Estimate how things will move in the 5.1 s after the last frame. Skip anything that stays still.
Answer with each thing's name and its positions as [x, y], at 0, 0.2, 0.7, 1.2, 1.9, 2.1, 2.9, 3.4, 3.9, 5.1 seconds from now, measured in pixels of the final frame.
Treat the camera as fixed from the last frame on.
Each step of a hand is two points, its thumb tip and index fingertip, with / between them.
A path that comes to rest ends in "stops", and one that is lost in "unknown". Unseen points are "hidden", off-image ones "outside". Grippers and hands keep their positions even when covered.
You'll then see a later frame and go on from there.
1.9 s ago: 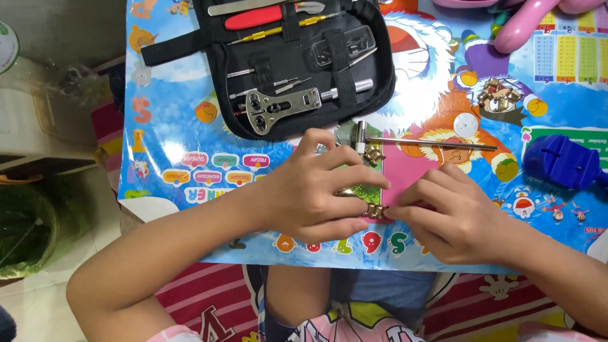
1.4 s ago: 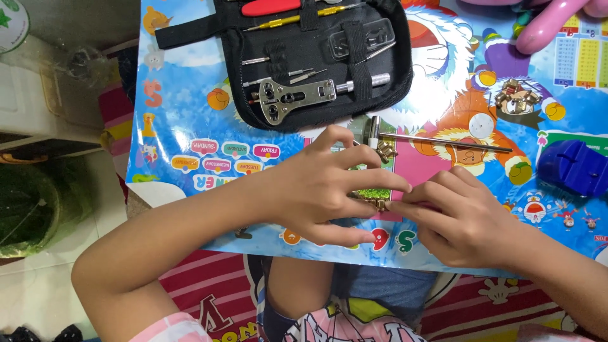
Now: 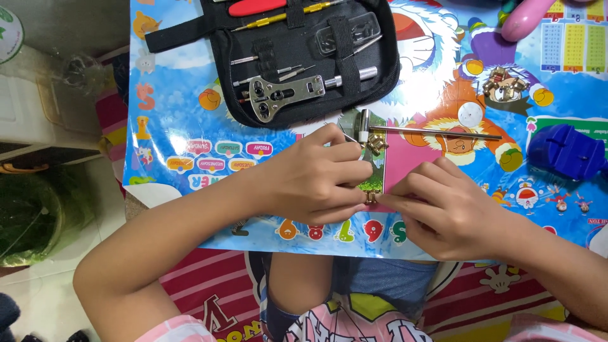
gold wristwatch: [361, 197] [361, 197] [339, 196] [341, 197] [348, 219] stops
gold watch band section: [377, 143] [377, 143] [377, 143] [377, 143] [377, 143] [377, 143] [376, 146] [377, 142] [371, 141] [375, 160]
left hand: [369, 201]/[346, 197] [369, 203]/[346, 197] [364, 203]/[357, 199] [360, 211]/[357, 198] [370, 171]/[380, 146] [375, 172]/[386, 152] [378, 192]/[378, 168] [378, 187]/[381, 162] [374, 182]/[375, 152] [368, 163]/[358, 163]
right hand: [404, 207]/[379, 203] [401, 208]/[379, 202] [392, 206]/[369, 198] [395, 179]/[398, 174] [402, 156]/[409, 155] [419, 182]/[404, 165] [408, 159]/[416, 156] [419, 131]/[432, 147] [390, 147]/[399, 139] [437, 153]/[432, 156]

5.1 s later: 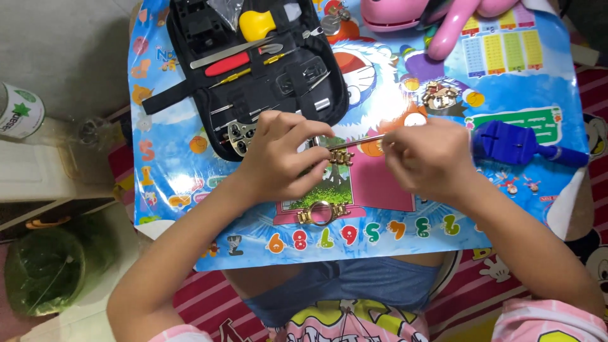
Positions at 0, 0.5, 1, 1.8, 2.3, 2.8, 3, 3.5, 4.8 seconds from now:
gold wristwatch: [321, 213] [321, 213] [321, 213] [321, 213] [329, 206] [339, 209] [334, 205] [316, 188] [320, 189]
small gold band link: hidden hidden hidden hidden hidden [355, 202] [346, 209] [342, 187] [349, 187]
left hand: [328, 158]/[321, 160] [331, 175]/[324, 158] [323, 201]/[343, 151] [324, 199]/[343, 156] [346, 220]/[338, 205] [341, 213]/[335, 202] [340, 211]/[340, 204] [338, 194]/[336, 187] [340, 193]/[339, 187]
right hand: [390, 142]/[385, 145] [376, 167]/[361, 161] [470, 130]/[432, 126] [429, 96]/[430, 91] [423, 97]/[430, 95] [356, 210]/[352, 203] [349, 214]/[340, 212] [359, 191]/[344, 186] [354, 186]/[353, 176]

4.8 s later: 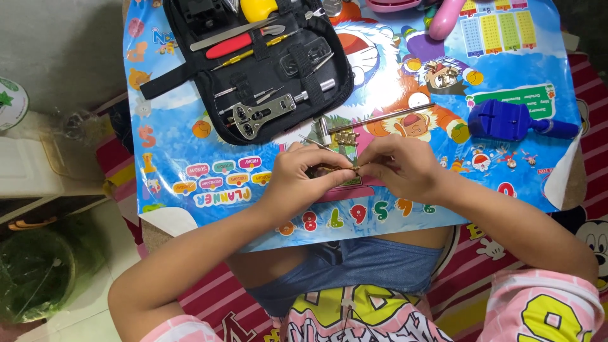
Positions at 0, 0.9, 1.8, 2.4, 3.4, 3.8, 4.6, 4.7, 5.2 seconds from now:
gold wristwatch: [328, 170] [326, 173] [328, 177] [340, 182] [346, 180] [345, 182] [340, 175] [340, 175] [344, 172]
small gold band link: [357, 167] [355, 176] [373, 137] [366, 137] hidden hidden hidden hidden hidden
left hand: [350, 171]/[350, 165] [352, 181]/[343, 158] [352, 183]/[338, 175] [358, 192]/[359, 161] [352, 169]/[347, 146] [353, 171]/[348, 149] [341, 161]/[349, 146] stops
right hand: [361, 166]/[361, 156] [361, 177]/[363, 166] [378, 130]/[376, 123] [378, 131]/[375, 131] [370, 141]/[368, 131] [369, 136]/[366, 129] [369, 128]/[368, 125] [369, 128]/[369, 124] [373, 121]/[372, 121]

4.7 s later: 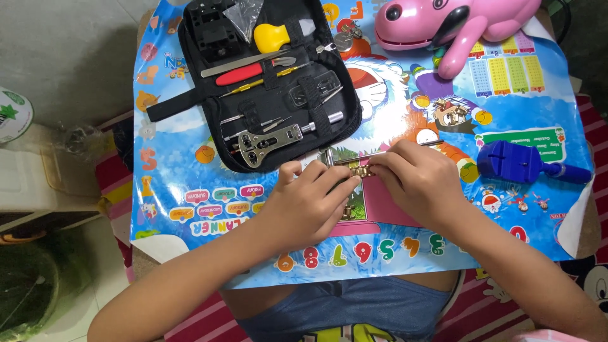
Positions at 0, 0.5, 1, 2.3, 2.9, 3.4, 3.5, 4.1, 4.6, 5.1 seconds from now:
gold wristwatch: [344, 211] [347, 208] [345, 208] hidden [351, 214] [344, 214] [343, 214] [332, 197] stops
left hand: [345, 196]/[355, 181] [341, 196]/[356, 184] [340, 198]/[357, 181] [359, 219]/[350, 201] [347, 215]/[337, 212] [349, 216]/[336, 207] [352, 217]/[336, 207] [350, 202]/[350, 190] [352, 204]/[349, 185] [352, 202]/[348, 185]
right hand: [374, 163]/[374, 159] [379, 157]/[378, 157] [471, 90]/[473, 98] [399, 171]/[395, 174] [360, 223]/[367, 221] [360, 209]/[369, 212] [360, 208]/[370, 211] [367, 195]/[366, 195] [365, 185]/[363, 184] [365, 185]/[367, 192]

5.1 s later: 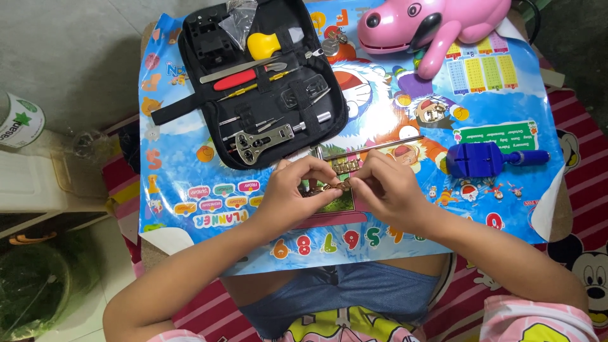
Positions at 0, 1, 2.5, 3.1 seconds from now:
gold wristwatch: [325, 187] [322, 186] [335, 205] [342, 204]
left hand: [340, 192]/[335, 177] [338, 189]/[326, 185] [347, 208]/[341, 207] [348, 213]/[353, 181]
right hand: [352, 176]/[354, 183] [349, 178]/[351, 182] [372, 156]/[376, 160] [374, 157]/[373, 154]

